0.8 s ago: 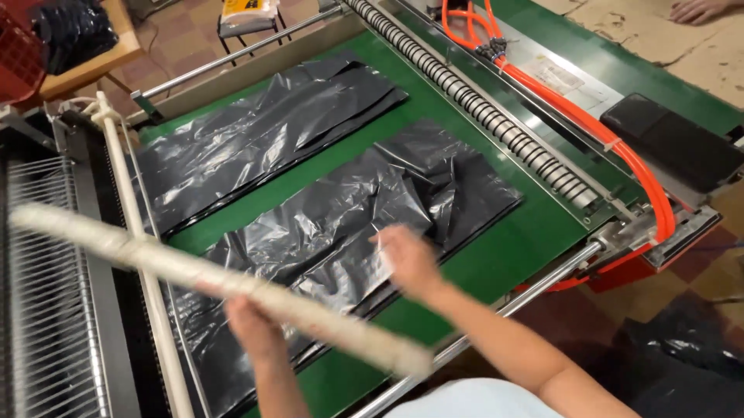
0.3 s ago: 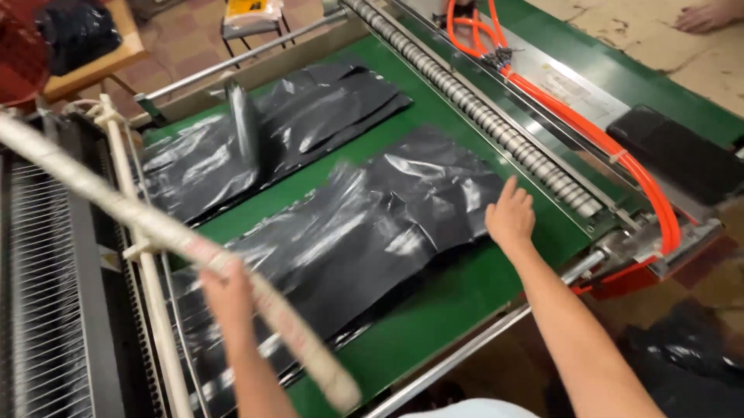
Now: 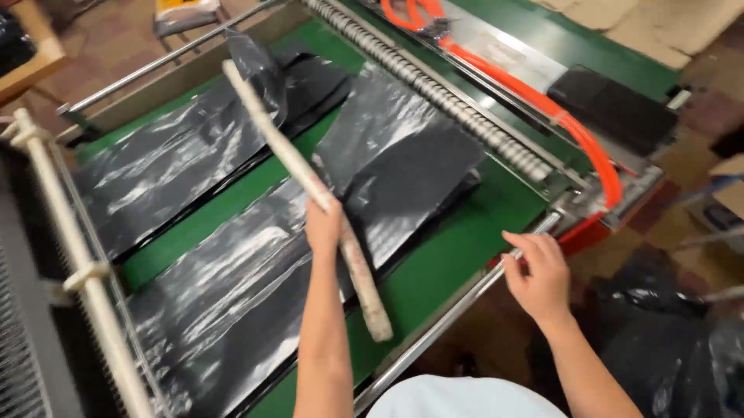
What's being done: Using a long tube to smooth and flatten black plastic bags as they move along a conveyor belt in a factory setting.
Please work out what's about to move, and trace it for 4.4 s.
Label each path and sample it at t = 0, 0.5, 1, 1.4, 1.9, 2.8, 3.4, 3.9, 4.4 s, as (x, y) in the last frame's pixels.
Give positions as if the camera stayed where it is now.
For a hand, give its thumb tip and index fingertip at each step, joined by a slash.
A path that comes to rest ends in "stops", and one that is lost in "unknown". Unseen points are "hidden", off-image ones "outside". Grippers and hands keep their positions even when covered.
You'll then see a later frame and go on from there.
long whitish wrapped tube: (315, 189) (374, 179) (191, 328) (196, 297) (414, 159) (186, 309) (328, 198) (389, 172) (201, 296)
left hand: (334, 201)/(318, 201) (385, 189)/(367, 186) (206, 325)/(145, 355) (221, 298)/(195, 310) (431, 168)/(416, 173) (213, 317)/(186, 313) (339, 204)/(322, 204) (396, 174)/(385, 177) (226, 299)/(198, 297)
right hand: (506, 252)/(504, 235) (650, 212)/(655, 180) (646, 189)/(648, 165) (642, 191)/(651, 164) (638, 194)/(645, 168) (445, 264)/(424, 243) (532, 293)/(519, 296) (570, 291)/(559, 293) (514, 302)/(506, 308)

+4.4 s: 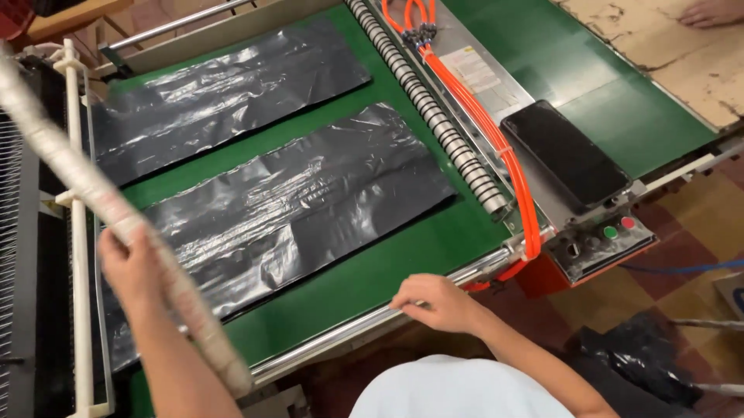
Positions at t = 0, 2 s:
right hand: (403, 305)/(393, 308) (651, 220)/(645, 205)

